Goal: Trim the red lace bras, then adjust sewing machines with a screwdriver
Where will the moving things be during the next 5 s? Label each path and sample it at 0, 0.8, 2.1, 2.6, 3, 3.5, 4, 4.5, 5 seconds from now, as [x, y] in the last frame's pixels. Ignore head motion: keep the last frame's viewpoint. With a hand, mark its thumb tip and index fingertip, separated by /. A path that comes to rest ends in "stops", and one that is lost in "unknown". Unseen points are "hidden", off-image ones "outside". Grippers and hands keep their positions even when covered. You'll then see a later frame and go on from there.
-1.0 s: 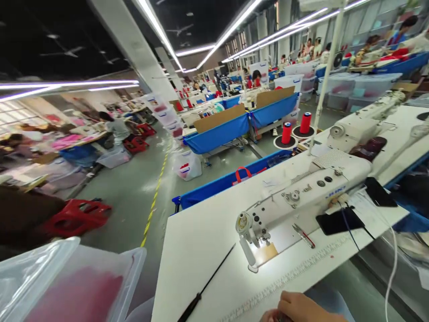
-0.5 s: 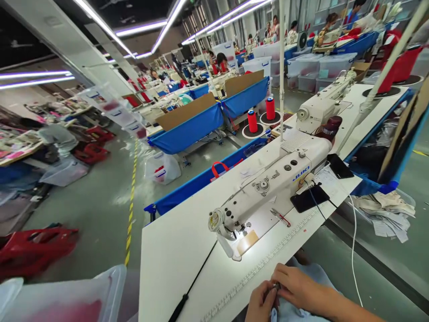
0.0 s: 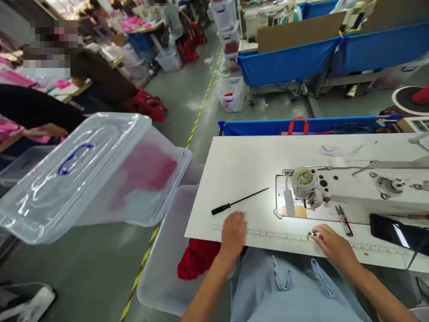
long black screwdriver: [238, 201] [244, 202] [256, 194] stops
left hand: [245, 222]/[248, 215] [223, 207]/[225, 211] [237, 192]/[238, 195] [238, 187]/[238, 194] [239, 187]/[241, 191] [241, 186]/[241, 191] [243, 190]/[238, 191] [244, 189]/[238, 190] [242, 194]/[237, 196]
right hand: [314, 235]/[311, 235] [244, 190]/[244, 193] [263, 185]/[259, 187] [264, 186]/[260, 187] [264, 185]/[259, 185] [264, 183]/[261, 185] [264, 180]/[262, 185] [265, 180]/[261, 185] [260, 178]/[259, 185]

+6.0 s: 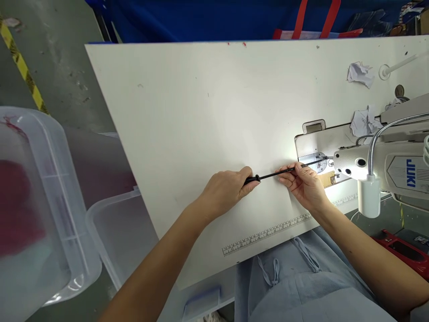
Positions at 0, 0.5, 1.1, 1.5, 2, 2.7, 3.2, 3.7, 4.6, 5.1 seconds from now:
left hand: [255, 181]/[247, 184] [256, 181]/[247, 187] [260, 182]/[248, 190] [258, 186]/[246, 191] [261, 194]/[247, 196] [262, 186]/[247, 184] [262, 182]/[248, 183] [261, 176]/[247, 180] [262, 173]/[245, 177] [266, 170]/[247, 178]
right hand: [296, 161]/[291, 169] [296, 158]/[290, 168] [299, 159]/[298, 165] [307, 156]/[297, 166] [306, 161]/[298, 170] [303, 155]/[296, 169] [302, 154]/[296, 168] [300, 153]/[296, 165] [302, 154]/[297, 164] [305, 155]/[298, 164]

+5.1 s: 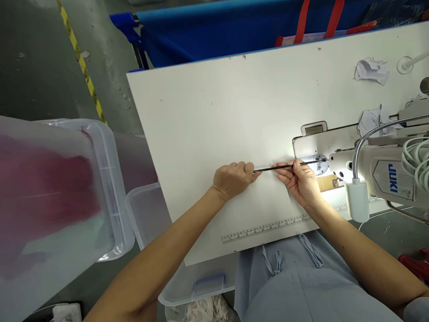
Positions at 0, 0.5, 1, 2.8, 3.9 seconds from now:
long black screwdriver: [276, 167] [275, 166] [275, 166] hidden outside
right hand: [296, 157]/[290, 166] [295, 158]/[291, 165] [294, 156]/[289, 164] [392, 290]/[353, 266] unknown

